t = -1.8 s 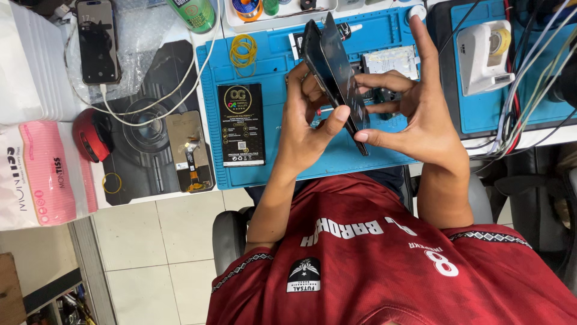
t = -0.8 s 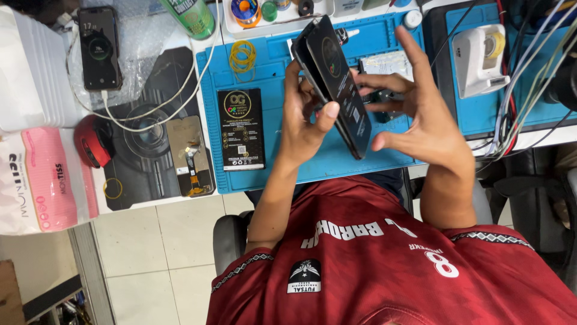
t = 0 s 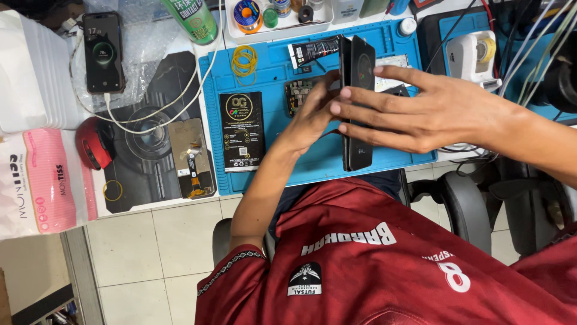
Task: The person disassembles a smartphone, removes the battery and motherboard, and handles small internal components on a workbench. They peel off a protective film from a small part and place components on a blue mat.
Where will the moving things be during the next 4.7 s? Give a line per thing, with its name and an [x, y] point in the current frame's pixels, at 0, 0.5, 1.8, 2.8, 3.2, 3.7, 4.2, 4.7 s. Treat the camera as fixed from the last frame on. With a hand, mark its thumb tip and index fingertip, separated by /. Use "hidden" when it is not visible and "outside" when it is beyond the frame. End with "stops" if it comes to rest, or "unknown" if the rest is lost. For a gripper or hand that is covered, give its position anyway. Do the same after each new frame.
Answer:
black phone screen and frame with gold-printed film: [357, 103] [357, 102] [373, 123] [363, 119] [361, 117] [354, 117] [356, 120] [357, 123]
left hand: [340, 104]/[351, 72] [335, 85]/[330, 77] [395, 153]/[361, 78] [383, 145]/[344, 76] [381, 144]/[342, 76] [374, 146]/[343, 82] [360, 152]/[339, 87] [351, 155]/[336, 88]
right hand: [382, 122]/[345, 119] [371, 127]/[342, 113] [391, 159]/[370, 93] [379, 156]/[369, 99] [376, 155]/[367, 99] [369, 155]/[362, 100] [358, 158]/[358, 101] [353, 158]/[355, 104]

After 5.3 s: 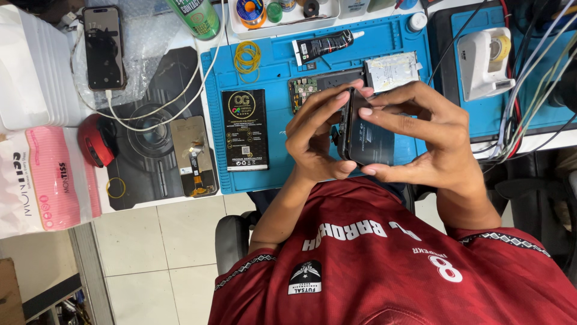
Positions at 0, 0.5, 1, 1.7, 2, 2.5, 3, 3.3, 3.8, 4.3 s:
black phone screen and frame with gold-printed film: [369, 131] [368, 131] [369, 135] [368, 138] [368, 141] [369, 143] [371, 143] [372, 143] [370, 143] [367, 137]
left hand: [357, 165]/[345, 93] [359, 163]/[345, 90] [354, 169]/[346, 95] [352, 179]/[347, 101] [350, 180]/[348, 104] [351, 178]/[349, 105] [354, 179]/[352, 106] [352, 182]/[353, 108] [354, 179]/[352, 105] [348, 171]/[349, 99]
right hand: [363, 167]/[366, 113] [364, 169]/[367, 112] [361, 174]/[366, 115] [359, 179]/[361, 121] [360, 180]/[360, 123] [359, 180]/[361, 125] [361, 182]/[361, 127] [359, 183]/[361, 127] [358, 180]/[360, 126] [355, 174]/[357, 120]

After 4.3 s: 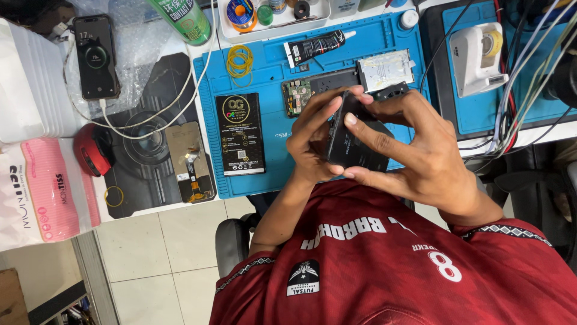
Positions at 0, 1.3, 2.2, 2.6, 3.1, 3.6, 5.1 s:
black phone screen and frame with gold-printed film: [358, 137] [356, 140] [358, 132] [354, 135] [360, 115] [375, 29] [354, 117]
left hand: [341, 172]/[338, 100] [320, 132]/[341, 91] [332, 92]/[337, 82] [349, 97]/[344, 90] [336, 83]/[335, 58] [317, 84]/[310, 65] [353, 92]/[348, 81]
right hand: [348, 174]/[347, 120] [369, 131]/[383, 82] [369, 92]/[376, 65] [367, 94]/[369, 79] [383, 65]/[385, 58] [432, 45]/[437, 48] [370, 88]/[377, 73]

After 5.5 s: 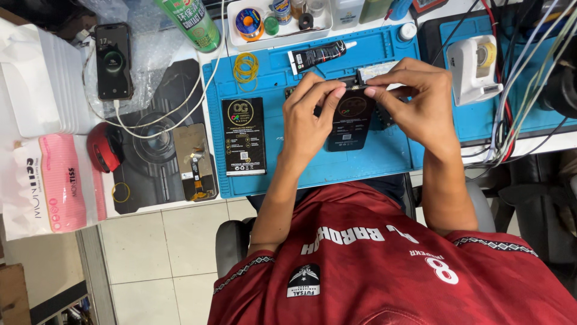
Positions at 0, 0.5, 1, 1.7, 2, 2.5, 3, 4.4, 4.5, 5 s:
black smartphone with white charging cable: [114, 61] [114, 61] [114, 61] [110, 55] [108, 54] [99, 43] [73, 12] [117, 67] stops
left hand: [345, 91]/[343, 84] [344, 95]/[341, 87] [316, 96]/[315, 86] [131, 53]/[85, 48] [130, 54]/[74, 39] [126, 56]/[53, 27] [118, 28]/outside [337, 112]/[333, 93] [347, 111]/[343, 96] [344, 109]/[338, 102]
right hand: [368, 89]/[370, 79] [370, 93]/[371, 83] [363, 102]/[369, 89] [364, 107]/[372, 91] [363, 109]/[370, 92] [364, 108]/[371, 91] [364, 108]/[372, 93] [362, 108]/[366, 92] stops

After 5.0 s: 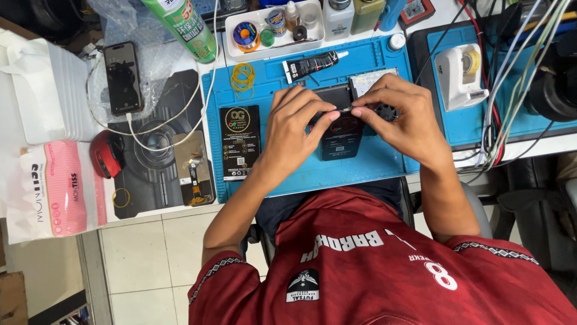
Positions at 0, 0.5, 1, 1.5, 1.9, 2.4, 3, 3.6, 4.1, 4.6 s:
black phone screen and frame with gold-printed film: [342, 134] [340, 133] [338, 129] [337, 128] [337, 129] [338, 130] [339, 125] [340, 127] [340, 123] [339, 120]
left hand: [337, 116]/[330, 110] [332, 113]/[327, 107] [337, 114]/[329, 108] [333, 110]/[327, 105] [335, 116]/[327, 108] [330, 131]/[329, 107] [322, 133]/[326, 95] [324, 119]/[329, 102] [324, 133]/[332, 94] [322, 148]/[329, 90]
right hand: [356, 112]/[358, 102] [355, 106]/[351, 98] [347, 112]/[350, 99] [350, 106]/[348, 95] [347, 114]/[350, 98] [361, 111]/[352, 99] [359, 116]/[360, 93] [360, 118]/[360, 97] [361, 118]/[360, 92] [355, 136]/[360, 86]

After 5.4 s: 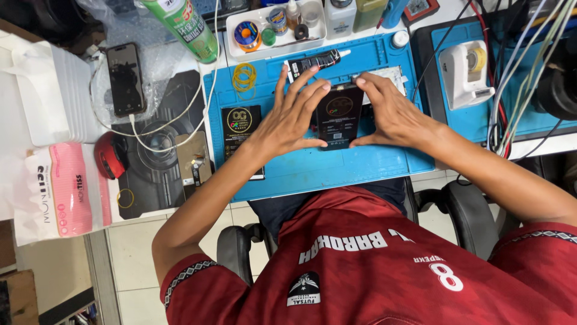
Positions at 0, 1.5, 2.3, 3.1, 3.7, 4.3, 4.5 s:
left hand: [326, 148]/[327, 85] [321, 146]/[327, 90] [326, 126]/[328, 85] [326, 136]/[328, 93] [325, 151]/[324, 88] [326, 105]/[325, 98] [336, 105]/[324, 101]
right hand: [354, 147]/[361, 79] [354, 139]/[358, 84] [357, 118]/[361, 82] [354, 123]/[361, 89] [347, 142]/[361, 82] [357, 95]/[368, 91] [347, 102]/[369, 93]

